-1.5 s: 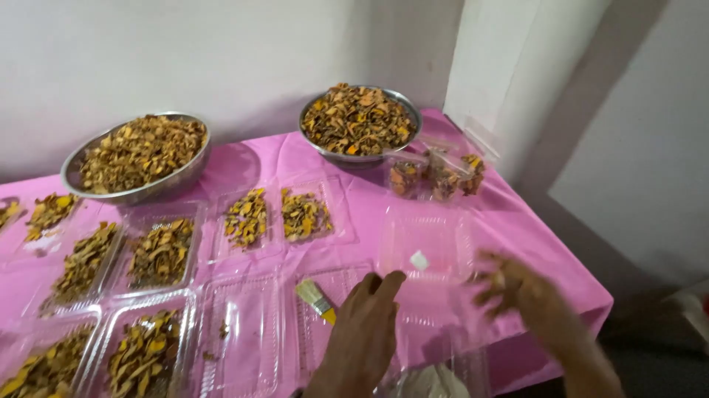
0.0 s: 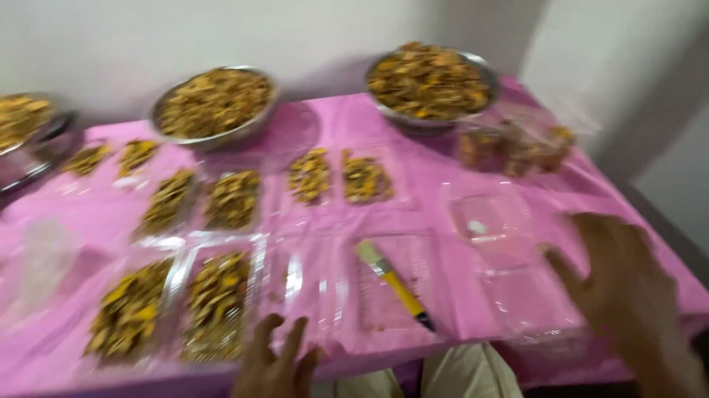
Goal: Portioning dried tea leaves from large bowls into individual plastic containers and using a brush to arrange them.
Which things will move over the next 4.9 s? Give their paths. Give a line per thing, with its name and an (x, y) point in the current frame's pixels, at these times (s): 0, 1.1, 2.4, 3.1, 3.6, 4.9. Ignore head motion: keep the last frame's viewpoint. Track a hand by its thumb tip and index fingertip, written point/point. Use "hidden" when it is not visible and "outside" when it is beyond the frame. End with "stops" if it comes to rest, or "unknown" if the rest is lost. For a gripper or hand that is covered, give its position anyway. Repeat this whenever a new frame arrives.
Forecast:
yellow-handled paintbrush: (397, 285) (429, 259) (462, 251) (569, 143) (562, 138) (247, 162)
large empty clear clamshell container: (346, 293) (346, 293) (402, 300) (504, 178) (501, 179) (196, 191)
clear clamshell container of dried leaves: (175, 307) (175, 307) (149, 298) (302, 273) (369, 280) (368, 280)
left hand: (316, 346)/(301, 321) (154, 343)/(113, 344) (135, 343)/(112, 331) (277, 328)/(253, 291) (364, 316)/(333, 292) (74, 376)/outside
right hand: (545, 254)/(565, 216) (447, 275)/(458, 276) (463, 268)/(455, 264) (554, 174)/(550, 181) (548, 166)/(548, 157) (261, 187)/(274, 180)

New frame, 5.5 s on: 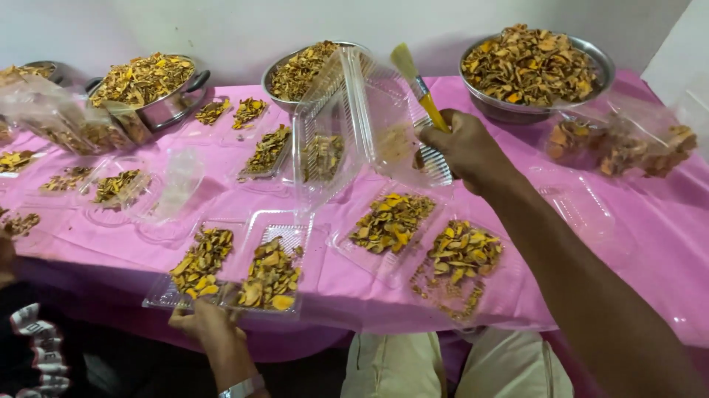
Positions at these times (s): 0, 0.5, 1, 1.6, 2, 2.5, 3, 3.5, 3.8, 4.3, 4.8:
yellow-handled paintbrush: (427, 102) (471, 75) (558, 51) (547, 77) (420, 112) (298, 210) (455, 339) (464, 360) (439, 325) (595, 251) (565, 273)
large empty clear clamshell container: (360, 124) (403, 107) (470, 79) (475, 98) (356, 139) (242, 243) stops
clear clamshell container of dried leaves: (424, 245) (424, 245) (424, 245) (424, 245) (424, 245) (424, 245) (432, 252) (417, 268) (400, 255) stops
clear clamshell container of dried leaves: (238, 265) (231, 249) (349, 149) (379, 152) (355, 156) (355, 156) (355, 156) (386, 149) (403, 146) stops
small clear clamshell container with white label: (593, 243) (593, 243) (593, 243) (593, 243) (593, 243) (593, 243) (593, 243) (593, 243) (593, 243) (593, 243) (547, 268)
left hand: (204, 308)/(187, 304) (187, 281)/(173, 280) (304, 173)/(286, 170) (333, 159)/(323, 162) (259, 171)/(313, 177) (179, 247)/(171, 228) (215, 210)/(223, 190) (391, 201)/(399, 182) (404, 185)/(406, 178) (422, 319)/(423, 304) (417, 252)/(426, 241)
right hand: (419, 128)/(423, 137) (463, 109)/(467, 109) (535, 86)/(550, 79) (533, 116)/(545, 105) (408, 147)/(418, 143) (288, 223)/(305, 231) (464, 357)/(466, 309) (476, 369)/(472, 329) (459, 325)/(455, 307) (598, 261)/(598, 246) (571, 292)/(564, 272)

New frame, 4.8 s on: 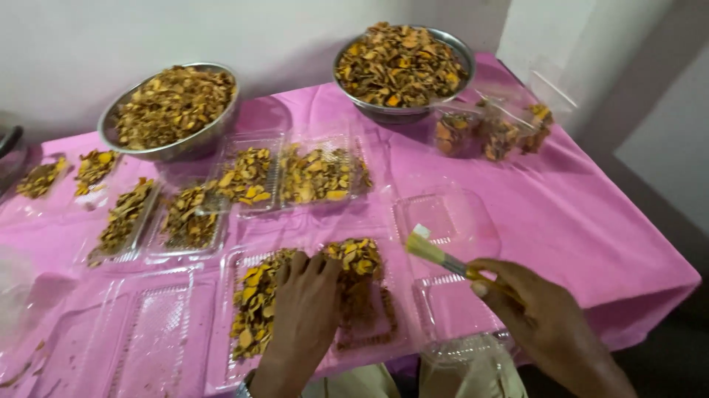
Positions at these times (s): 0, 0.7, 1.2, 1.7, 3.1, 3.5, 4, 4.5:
yellow-handled paintbrush: (469, 273) (440, 326) (393, 339) (393, 328) (467, 326) (445, 329) (396, 341) (489, 306)
small dried yellow leaf piece: hidden hidden (330, 289) (334, 291) (435, 227) stops
round dried yellow leaf piece: hidden hidden hidden hidden hidden (345, 263) (339, 293) (388, 240)
left hand: (330, 286)/(336, 270) (323, 284)/(330, 296) (319, 312)/(333, 287) (327, 299)/(333, 290) (358, 287)/(359, 258) (340, 279)/(343, 251) (335, 300)/(345, 292) (383, 238)/(387, 256)
right hand: (478, 293)/(467, 270) (443, 343)/(426, 335) (420, 390)/(391, 339) (397, 344)/(388, 327) (485, 354)/(468, 317) (460, 348)/(447, 314) (404, 333)/(391, 360) (498, 338)/(485, 291)

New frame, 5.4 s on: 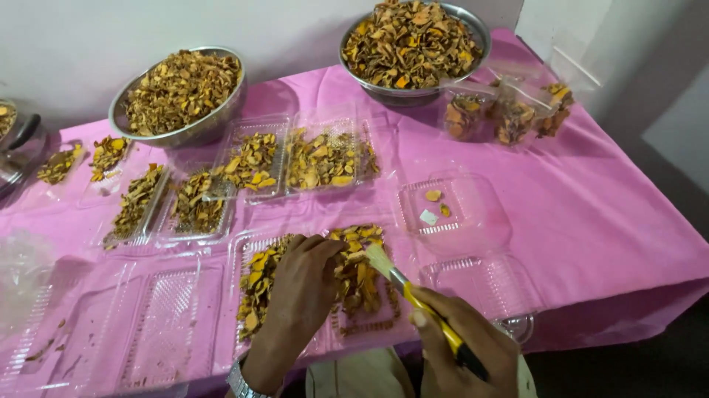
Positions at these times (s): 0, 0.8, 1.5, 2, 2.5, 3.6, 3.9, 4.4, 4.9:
yellow-handled paintbrush: (421, 305) (411, 311) (520, 305) (439, 310) (405, 325) (514, 307) (439, 310) (441, 299) (398, 309)
left hand: (332, 265)/(343, 243) (329, 289)/(334, 273) (332, 251)/(346, 254) (338, 270)/(350, 253) (339, 270)/(340, 262) (344, 266)/(347, 261) (340, 257)/(344, 259) (346, 258)/(347, 254) (326, 277)/(336, 269)
right hand: (414, 318)/(412, 290) (419, 319)/(407, 293) (526, 321)/(520, 285) (433, 321)/(427, 299) (410, 347)/(398, 311) (523, 312)/(507, 286) (439, 324)/(431, 299) (441, 314)/(438, 285) (403, 324)/(395, 297)

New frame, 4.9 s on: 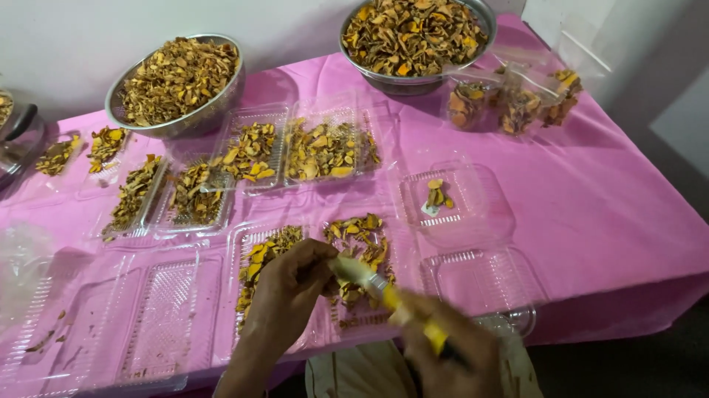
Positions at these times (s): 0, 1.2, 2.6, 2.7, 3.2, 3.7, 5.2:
yellow-handled paintbrush: (401, 305) (510, 304) (459, 310) (518, 305) (506, 311) (446, 320) (555, 309)
left hand: (327, 271)/(338, 263) (354, 290)/(356, 273) (370, 239)/(377, 240) (403, 207)/(403, 204) (387, 300)/(384, 268) (347, 274)/(351, 273) (427, 186)/(431, 175)
right hand: (406, 321)/(398, 293) (521, 308)/(500, 281) (476, 306)/(466, 309) (546, 311)/(525, 289) (534, 312)/(514, 295) (446, 357)/(435, 309) (576, 316)/(553, 292)

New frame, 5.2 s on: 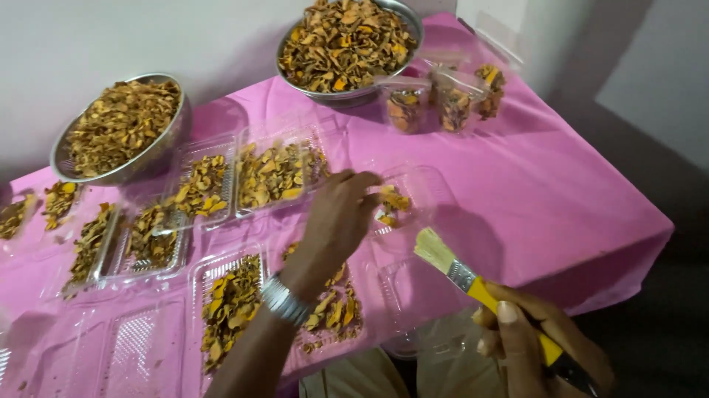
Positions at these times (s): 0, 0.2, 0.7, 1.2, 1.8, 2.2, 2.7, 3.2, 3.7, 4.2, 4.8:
yellow-handled paintbrush: (494, 303) (488, 308) (391, 326) (398, 319) (493, 305) (442, 313) (384, 330) (374, 333) (483, 303) (438, 315) (373, 345)
left hand: (377, 195)/(381, 182) (322, 278)/(328, 271) (311, 287)/(316, 277) (305, 288)/(305, 293) (317, 247)/(324, 272) (335, 318)/(327, 301) (310, 295)/(308, 294) (299, 294)/(297, 291) (373, 197)/(384, 190) (349, 321)/(345, 310) (304, 300)/(310, 296)
right hand: (512, 308)/(492, 286) (506, 309)/(490, 286) (402, 341)/(378, 316) (409, 328)/(388, 329) (519, 310)/(498, 289) (461, 316)/(444, 296) (389, 338)/(375, 316) (382, 340)/(363, 321) (500, 310)/(480, 285) (440, 305)/(434, 337) (391, 354)/(366, 338)

